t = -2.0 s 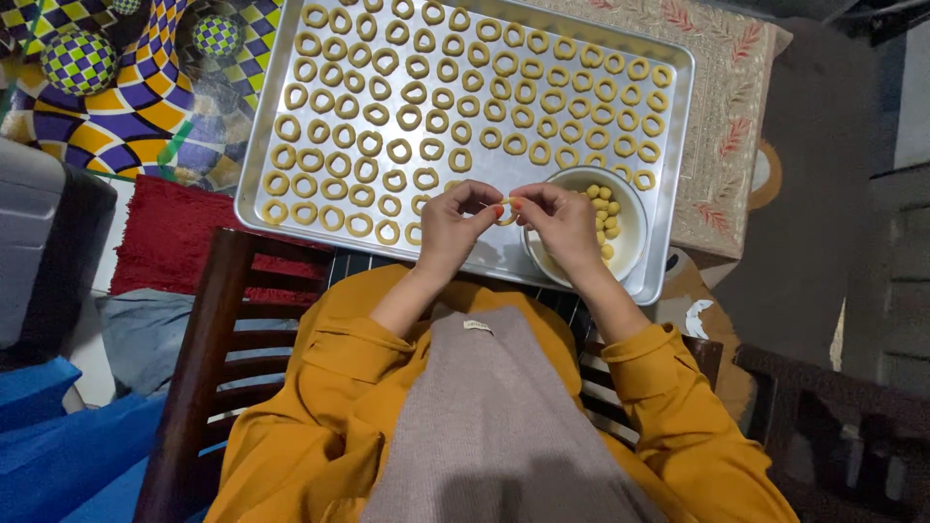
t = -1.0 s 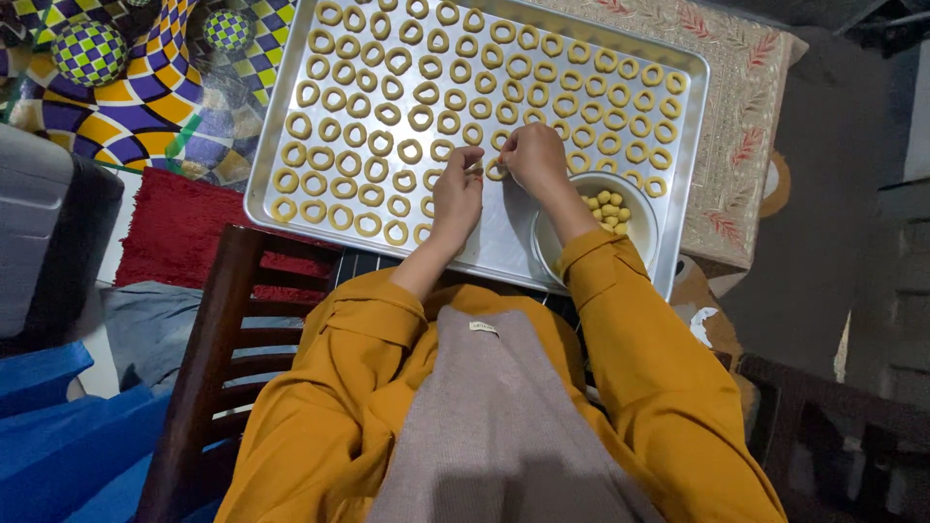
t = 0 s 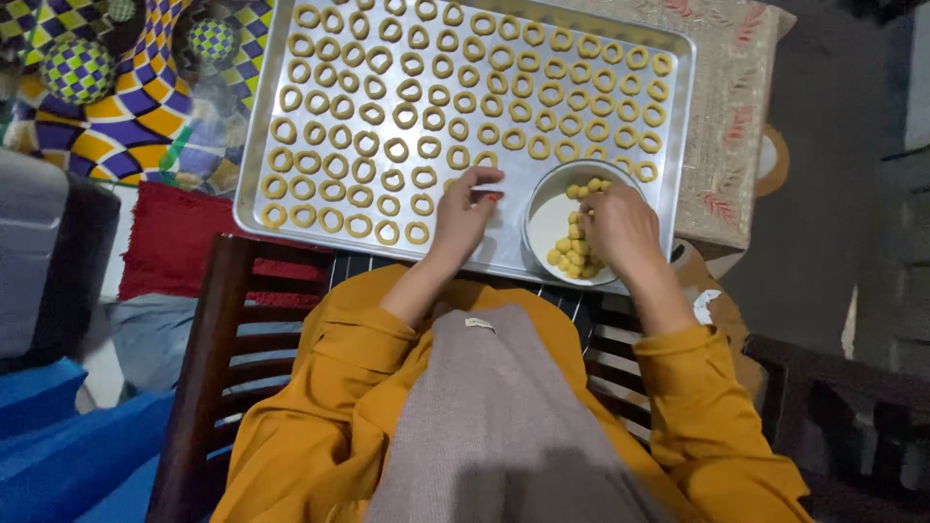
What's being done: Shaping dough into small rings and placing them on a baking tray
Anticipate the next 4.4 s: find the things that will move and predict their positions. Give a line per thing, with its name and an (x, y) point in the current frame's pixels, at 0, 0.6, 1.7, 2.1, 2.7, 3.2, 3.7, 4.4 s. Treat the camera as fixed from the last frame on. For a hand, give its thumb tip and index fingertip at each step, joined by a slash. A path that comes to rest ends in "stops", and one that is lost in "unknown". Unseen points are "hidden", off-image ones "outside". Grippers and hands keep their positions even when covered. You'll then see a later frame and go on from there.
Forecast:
left hand: (489, 200)/(500, 173) (535, 235)/(544, 227) (438, 154)/(493, 125) (434, 153)/(498, 126) (452, 162)/(536, 154) (433, 156)/(511, 142) (435, 156)/(523, 149) (451, 166)/(535, 168)
right hand: (584, 219)/(585, 215) (586, 227)/(584, 221) (456, 307)/(485, 200) (450, 320)/(476, 214) (475, 286)/(484, 196) (458, 337)/(457, 225) (473, 348)/(450, 235) (492, 329)/(498, 180)

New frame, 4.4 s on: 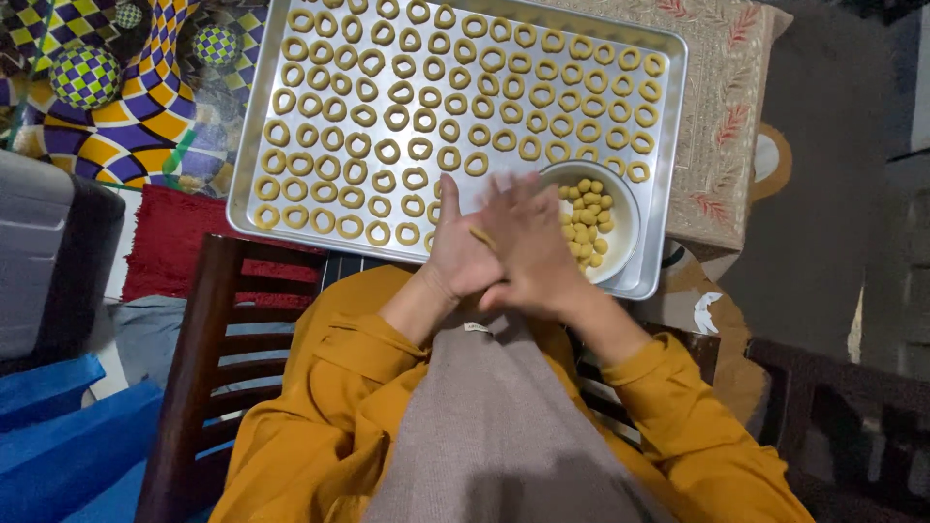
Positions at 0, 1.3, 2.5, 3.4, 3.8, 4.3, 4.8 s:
yellow dough piece: (482, 237) hidden hidden (507, 194) (489, 208) (481, 209) (468, 199)
left hand: (435, 172)/(516, 172) (436, 175)/(520, 169) (430, 172)/(521, 160) (514, 191)/(512, 200) (475, 189)/(477, 183) (469, 204)/(461, 192) (460, 201)/(456, 186)
right hand: (474, 333)/(481, 185) (463, 320)/(450, 210) (455, 332)/(447, 212) (514, 212)/(517, 186) (500, 223)/(510, 203) (497, 202)/(494, 192) (471, 185)/(472, 178)

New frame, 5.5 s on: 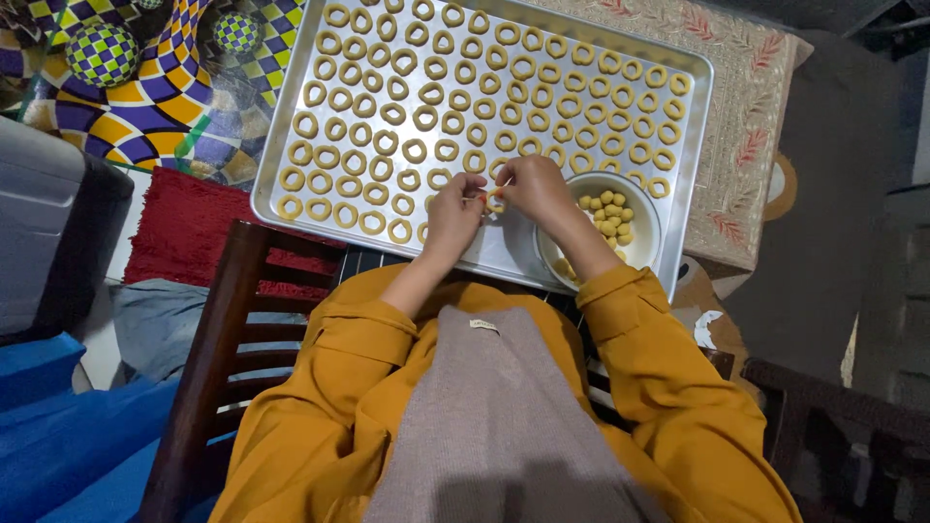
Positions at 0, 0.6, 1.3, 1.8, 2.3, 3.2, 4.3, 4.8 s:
yellow dough piece: hidden hidden hidden (609, 211) (595, 216) hidden hidden (524, 231)
left hand: (480, 199)/(485, 184) (461, 194)/(476, 174) (468, 190)/(478, 173) (504, 193)/(505, 187) (508, 189)/(505, 189) (476, 163)/(531, 135) (461, 176)/(544, 168) (470, 171)/(563, 170)
right hand: (497, 192)/(501, 186) (501, 186)/(498, 189) (599, 204)/(610, 203) (609, 215)/(616, 204) (586, 219)/(589, 205) (493, 290)/(522, 201) (490, 302)/(507, 206) (502, 303)/(521, 199)

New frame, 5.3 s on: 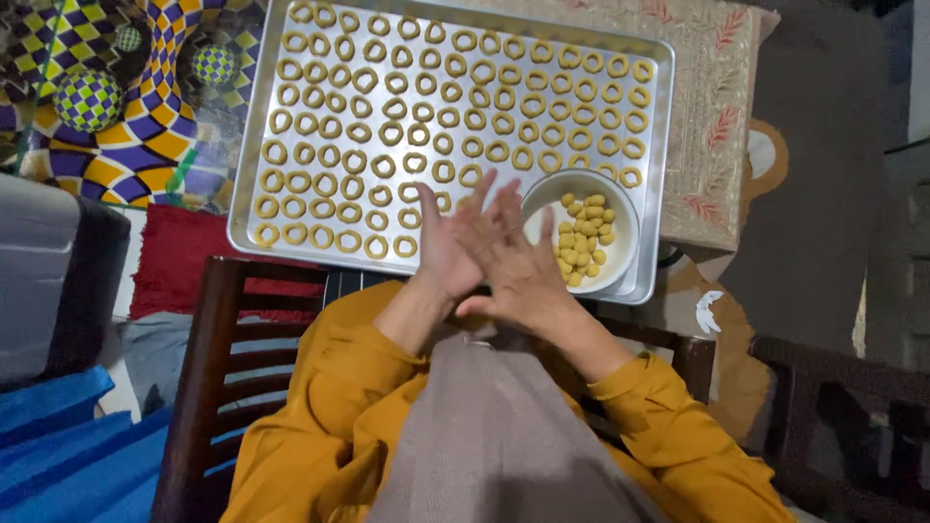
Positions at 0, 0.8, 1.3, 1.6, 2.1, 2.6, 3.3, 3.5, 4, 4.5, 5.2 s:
yellow dough piece: (492, 234) (506, 224) hidden hidden hidden hidden hidden hidden (454, 210) (468, 204) (472, 197)
left hand: (415, 185)/(491, 172) (454, 161)/(540, 154) (435, 148)/(513, 143) (432, 148)/(512, 143) (417, 144)/(503, 139) (417, 157)/(497, 152) (418, 156)/(491, 151) (415, 158)/(493, 147) (422, 166)/(496, 168) (475, 189)/(485, 185) (464, 201)/(455, 190)
right hand: (455, 320)/(456, 226) (492, 302)/(501, 199) (445, 303)/(458, 205) (440, 297)/(458, 205) (428, 297)/(449, 189) (425, 326)/(426, 223) (425, 315)/(422, 219) (427, 305)/(436, 205) (447, 220)/(459, 206) (465, 233)/(471, 214) (484, 202)/(486, 189)

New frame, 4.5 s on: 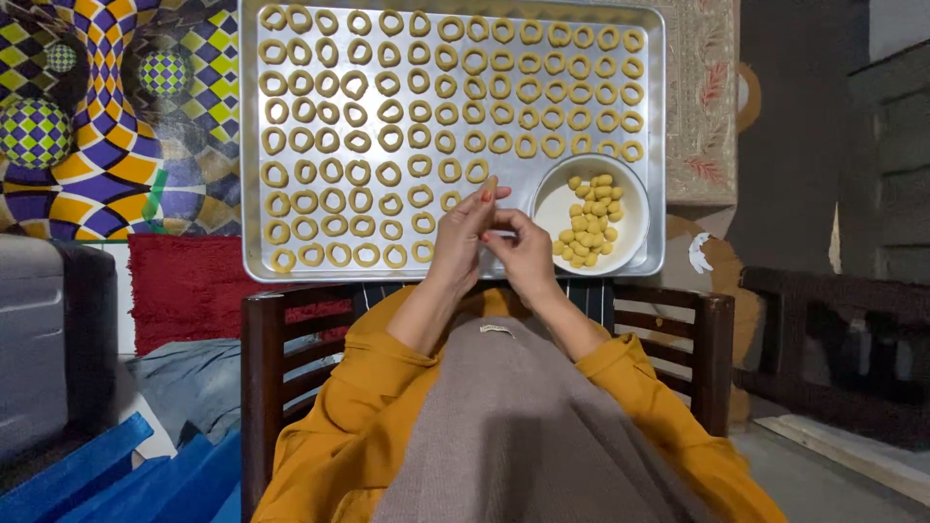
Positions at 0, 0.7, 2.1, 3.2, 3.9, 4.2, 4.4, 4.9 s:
yellow dough piece: (487, 211) (491, 205) (474, 226) (480, 229) hidden hidden hidden hidden
left hand: (489, 193)/(497, 186) (480, 206)/(468, 195) (458, 230)/(467, 216) (459, 205)/(468, 180) (471, 189)/(535, 163) (454, 178)/(512, 147) (435, 169)/(492, 139) (443, 183)/(515, 167)
right hand: (482, 235)/(485, 215) (497, 203)/(497, 189) (482, 222)/(484, 215) (572, 243)/(575, 232) (504, 260)/(537, 183) (488, 270)/(515, 192) (461, 320)/(486, 225) (473, 316)/(478, 226)

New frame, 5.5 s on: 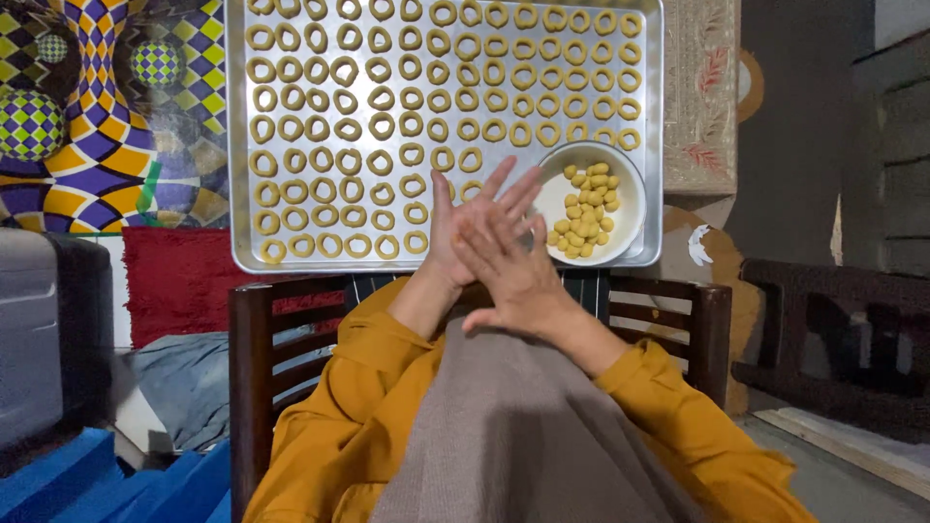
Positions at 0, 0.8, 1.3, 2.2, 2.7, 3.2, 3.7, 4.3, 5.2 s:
yellow dough piece: hidden (492, 239) hidden hidden hidden hidden (482, 230) (489, 206) (482, 224)
left hand: (425, 170)/(513, 155) (432, 178)/(522, 169) (428, 169)/(508, 156) (431, 175)/(515, 164) (430, 171)/(508, 159) (431, 177)/(514, 165) (438, 183)/(512, 175) (480, 188)/(495, 178) (473, 222)/(465, 208)
right hand: (460, 332)/(451, 242) (478, 270)/(502, 188) (460, 344)/(450, 245) (468, 320)/(468, 218) (458, 343)/(443, 244) (468, 321)/(465, 221) (470, 231)/(480, 216) (488, 233)/(496, 222) (487, 217)/(490, 196)

